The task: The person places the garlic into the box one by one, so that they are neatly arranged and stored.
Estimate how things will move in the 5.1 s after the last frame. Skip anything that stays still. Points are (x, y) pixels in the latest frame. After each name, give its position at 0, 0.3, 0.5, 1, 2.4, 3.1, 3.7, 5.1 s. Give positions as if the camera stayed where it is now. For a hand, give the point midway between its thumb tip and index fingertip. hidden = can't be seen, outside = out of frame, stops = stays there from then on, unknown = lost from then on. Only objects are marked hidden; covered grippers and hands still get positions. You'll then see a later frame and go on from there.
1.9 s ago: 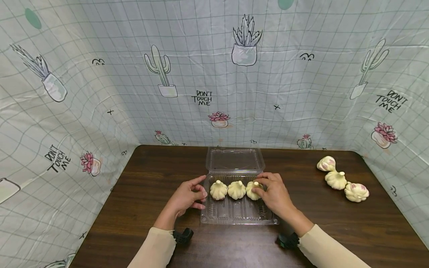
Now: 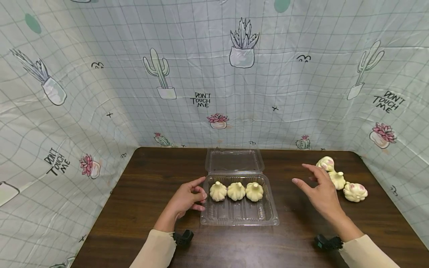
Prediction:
white garlic bulb: (355, 192) (355, 192) (355, 192) (356, 191) (334, 196) (316, 188) (306, 184) (301, 182)
right hand: (298, 172) (321, 169) (334, 170) (347, 178) (332, 195) (315, 187) (303, 181) (295, 180)

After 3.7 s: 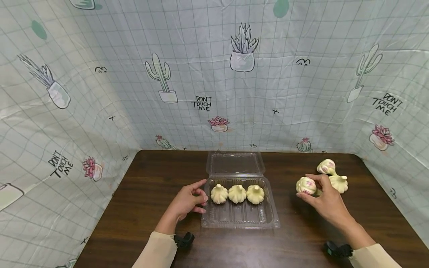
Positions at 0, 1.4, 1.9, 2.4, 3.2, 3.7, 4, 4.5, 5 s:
white garlic bulb: (306, 186) (302, 185) (299, 184) (296, 183) (292, 180) (286, 184) (278, 185) (268, 188) (251, 192)
right hand: (304, 184) (296, 182) (294, 181) (293, 181) (292, 178) (288, 179) (281, 179) (270, 183) (253, 188)

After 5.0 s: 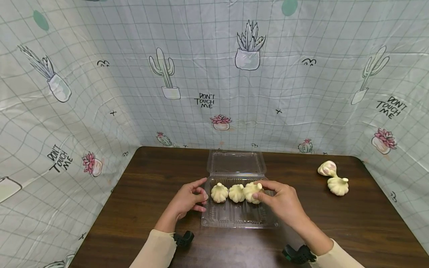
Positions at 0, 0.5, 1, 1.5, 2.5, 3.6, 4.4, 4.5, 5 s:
white garlic bulb: (253, 192) (233, 201) (224, 208) (220, 210) stops
right hand: (254, 188) (235, 197) (225, 203) (221, 205) (221, 206) (265, 175) (324, 168) (328, 168) (333, 172)

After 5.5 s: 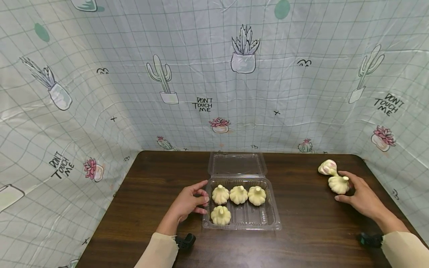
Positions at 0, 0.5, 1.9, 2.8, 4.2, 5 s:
white garlic bulb: (339, 185) (338, 184) (321, 183) (312, 180) (311, 182) (306, 184)
right hand: (336, 183) (336, 183) (317, 182) (310, 178) (306, 180) (300, 182)

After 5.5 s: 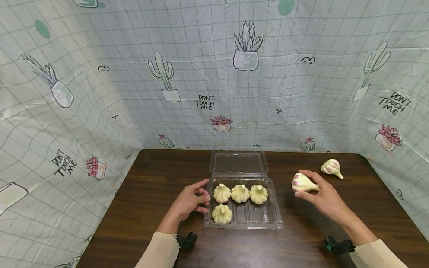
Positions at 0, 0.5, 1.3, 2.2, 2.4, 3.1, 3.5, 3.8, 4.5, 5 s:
white garlic bulb: (303, 183) (297, 183) (278, 191) (255, 204) (251, 207) (245, 211) (243, 212) stops
right hand: (297, 180) (294, 181) (277, 185) (256, 197) (251, 200) (244, 203) (243, 206) (243, 206) (242, 207) (245, 202)

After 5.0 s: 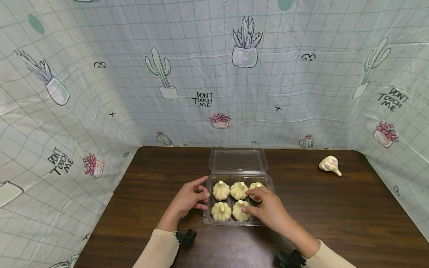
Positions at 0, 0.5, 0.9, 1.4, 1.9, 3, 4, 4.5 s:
pink-streaked white garlic bulb: (329, 165) (329, 165) (329, 165) (329, 165) (329, 164) (312, 163) (298, 167) (293, 168)
right hand: (244, 199) (262, 180) (303, 157) (321, 158) (326, 163) (313, 161) (297, 165) (291, 166)

